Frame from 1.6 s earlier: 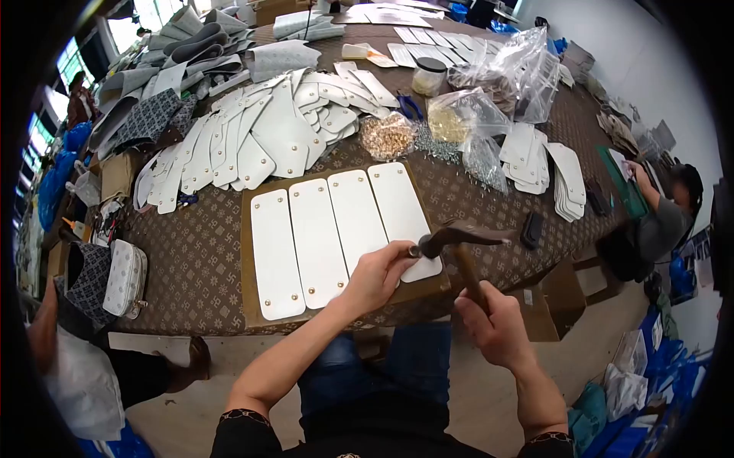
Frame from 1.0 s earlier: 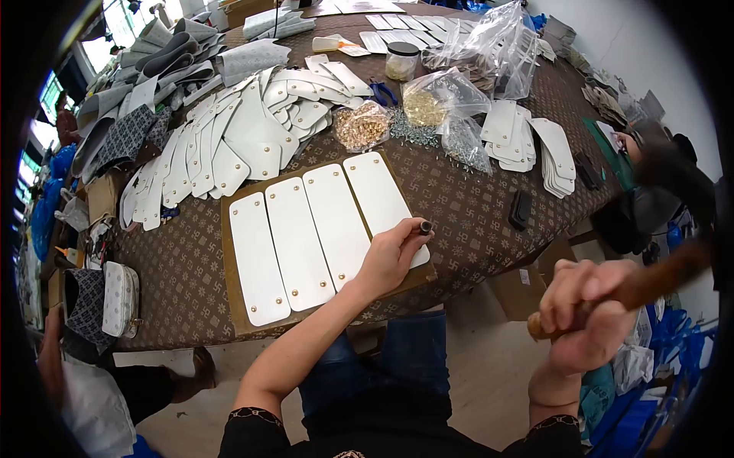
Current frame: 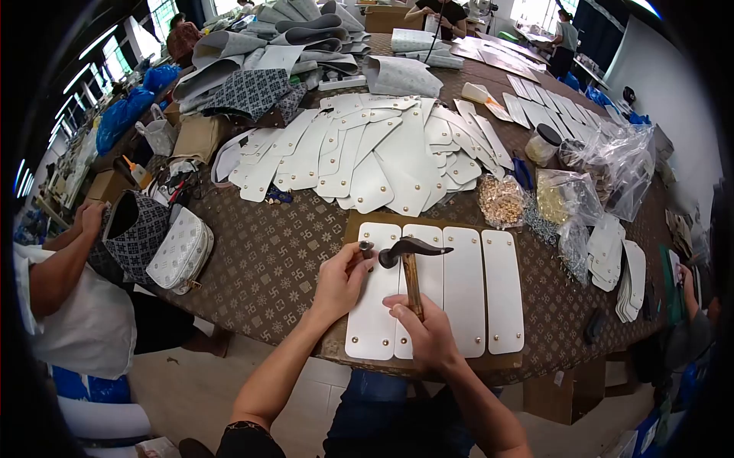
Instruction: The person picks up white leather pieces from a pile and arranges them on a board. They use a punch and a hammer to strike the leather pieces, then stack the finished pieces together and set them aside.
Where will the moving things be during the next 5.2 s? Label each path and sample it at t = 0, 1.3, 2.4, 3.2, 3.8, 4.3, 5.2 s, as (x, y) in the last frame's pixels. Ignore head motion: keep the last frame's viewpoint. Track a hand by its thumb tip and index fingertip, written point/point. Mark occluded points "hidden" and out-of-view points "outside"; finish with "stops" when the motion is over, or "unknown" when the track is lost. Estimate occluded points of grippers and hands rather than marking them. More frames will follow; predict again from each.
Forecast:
claw hammer with wooden handle: (411, 273) (441, 235) (472, 231) (497, 246) (509, 243) (615, 225) (559, 213)
small metal punch: (366, 248) (370, 213) (416, 218) (447, 220) (448, 218) (461, 221) (487, 225)
left hand: (367, 261)/(369, 250) (374, 225)/(376, 219) (416, 229)/(418, 222) (445, 229)/(448, 222) (447, 228)/(449, 220) (458, 231)/(460, 224) (485, 233)/(485, 227)
right hand: (399, 310)/(392, 309) (429, 264)/(430, 277) (464, 267)/(464, 285) (485, 277)/(480, 291) (495, 277)/(487, 288) (564, 246)/(546, 243) (537, 243)/(529, 255)

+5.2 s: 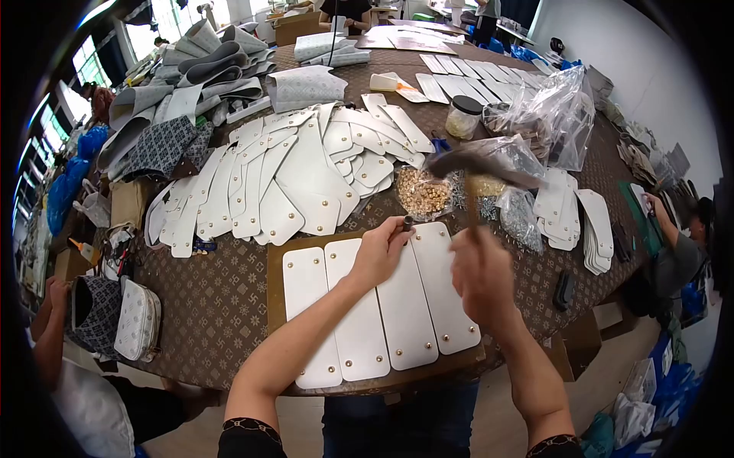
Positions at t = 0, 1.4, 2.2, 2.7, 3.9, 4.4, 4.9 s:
claw hammer with wooden handle: (474, 197) (526, 219) (434, 322) (371, 347) outside (434, 370) (384, 377)
small metal punch: (407, 223) (448, 213) (336, 278) (285, 361) (324, 364) (339, 355) (348, 357)
left hand: (406, 233)/(406, 226) (451, 221)/(447, 219) (340, 286)/(343, 274) (290, 371)/(292, 360) (325, 373)/(329, 363) (339, 367)/(344, 355) (346, 365)/(347, 351)
right hand: (452, 240)/(450, 253) (519, 263)/(513, 281) (427, 355)/(421, 362) (374, 377)/(374, 380) outside (428, 412)/(426, 416) (400, 420)/(411, 419)

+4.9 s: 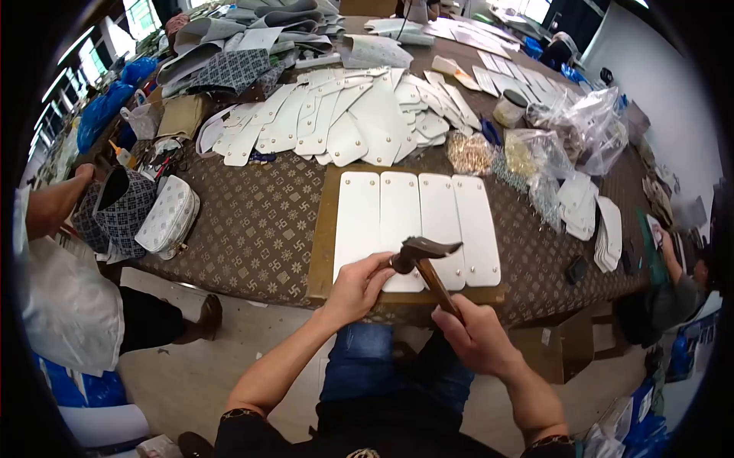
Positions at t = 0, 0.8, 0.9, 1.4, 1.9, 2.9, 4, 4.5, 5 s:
claw hammer with wooden handle: (430, 275) (465, 277) (507, 271) (582, 278) (535, 274) (668, 311) (549, 273) (540, 260) (541, 273)
small metal punch: (392, 263) (424, 261) (431, 255) (443, 258) (472, 257) (487, 255) (511, 257) (380, 229) (343, 255)
left hand: (388, 271)/(392, 257) (419, 271)/(425, 259) (430, 266)/(435, 254) (438, 267)/(443, 255) (468, 267)/(471, 255) (483, 263)/(488, 253) (506, 267)/(510, 257) (395, 238)/(390, 227) (362, 265)/(347, 241)
right hand: (437, 321)/(445, 326) (466, 317)/(468, 317) (493, 309)/(487, 321) (521, 314)/(520, 319) (530, 308)/(521, 319) (639, 327)/(613, 313) (546, 301)/(538, 316) (537, 274)/(551, 273) (477, 265)/(506, 239)

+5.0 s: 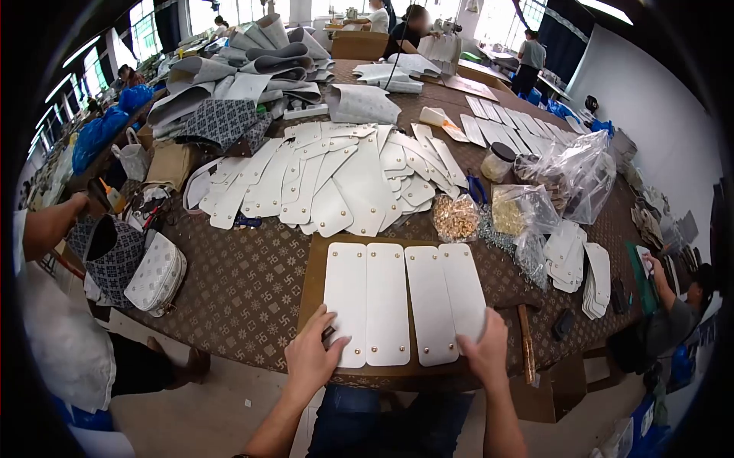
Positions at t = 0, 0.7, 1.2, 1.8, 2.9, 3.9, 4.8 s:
small metal punch: (327, 333) (333, 335) (339, 340) (344, 341) (349, 337) (419, 352) (420, 346)
white studded leather piece: (345, 303) (368, 305) (377, 302) (377, 300) hidden hidden hidden
white studded leather piece: (388, 303) (393, 289) (387, 271) (390, 273) hidden hidden hidden
white studded leather piece: (430, 305) (411, 303) hidden hidden hidden hidden hidden
white studded leather piece: (464, 298) (431, 304) (452, 298) (421, 283) (372, 307) (578, 309) (572, 254)
left hand: (346, 343)/(330, 319) (359, 345)/(349, 321) (362, 349)/(354, 323) (363, 350)/(356, 327) (368, 338)/(369, 331) (438, 356)/(434, 338) (439, 349)/(435, 332)
right hand: (460, 336)/(490, 309) (430, 341)/(457, 314) (459, 310)/(461, 295) (435, 302)/(429, 289) (395, 316)/(391, 316) (596, 318)/(589, 311) (520, 224)/(524, 214)

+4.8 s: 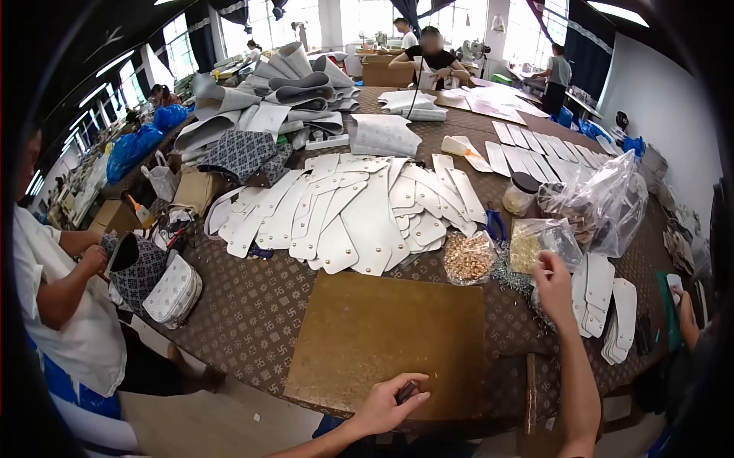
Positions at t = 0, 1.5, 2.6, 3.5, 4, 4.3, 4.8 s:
small metal punch: (407, 392) hidden hidden (293, 348) (281, 338) (273, 332) (375, 356)
white studded leather piece: hidden (356, 318) (328, 341) (325, 341) (306, 332) (312, 320) (418, 350)
white studded leather piece: hidden hidden (333, 325) (326, 345) stops
white studded leather piece: hidden hidden (420, 373) (425, 358) stops
white studded leather piece: hidden (385, 338) (446, 363) (449, 351) (474, 356) (459, 358) (463, 367)
left hand: (426, 396)/(426, 379) (348, 322)/(356, 315) (319, 358)/(298, 336) (313, 355)/(297, 330) (280, 342)/(278, 326) (283, 333)/(284, 316) (389, 355)/(388, 334)
right hand: (533, 266)/(539, 255) (411, 331)/(406, 327) (460, 352)/(453, 347) (470, 350)/(466, 338) (489, 355)/(492, 345) (470, 354)/(478, 344) (436, 387)/(438, 356)

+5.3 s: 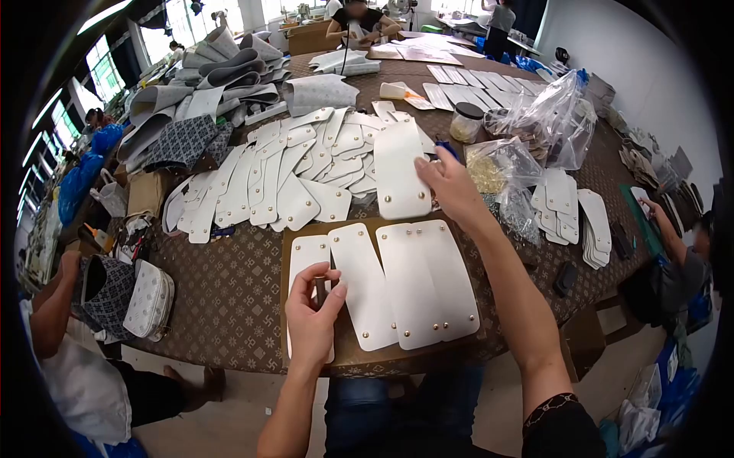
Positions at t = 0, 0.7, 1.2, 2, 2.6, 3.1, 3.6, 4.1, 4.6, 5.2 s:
small metal punch: (321, 290) (345, 294) (341, 297) hidden hidden hidden hidden hidden hidden hidden
white studded leather piece: (310, 281) (310, 281) (310, 281) (308, 295) (308, 296) (302, 300) (302, 296) (306, 301) (307, 301) (313, 302)
white studded leather piece: (451, 279) (436, 276) (434, 278) (436, 275) (432, 274) (427, 274) (425, 268) (429, 269) (432, 273) (436, 279)
left hand: (341, 288)/(329, 269) (358, 298)/(345, 277) (350, 304)/(344, 281) (318, 346)/(299, 321) (322, 344)/(305, 320) (344, 365)/(331, 331) (358, 352)/(347, 329) (321, 362)/(308, 329) (323, 357)/(310, 330) (312, 357)/(312, 346)
right hand: (417, 173)/(429, 156) (404, 362)/(398, 309) (390, 352)/(392, 308) (432, 339)/(441, 303) unknown

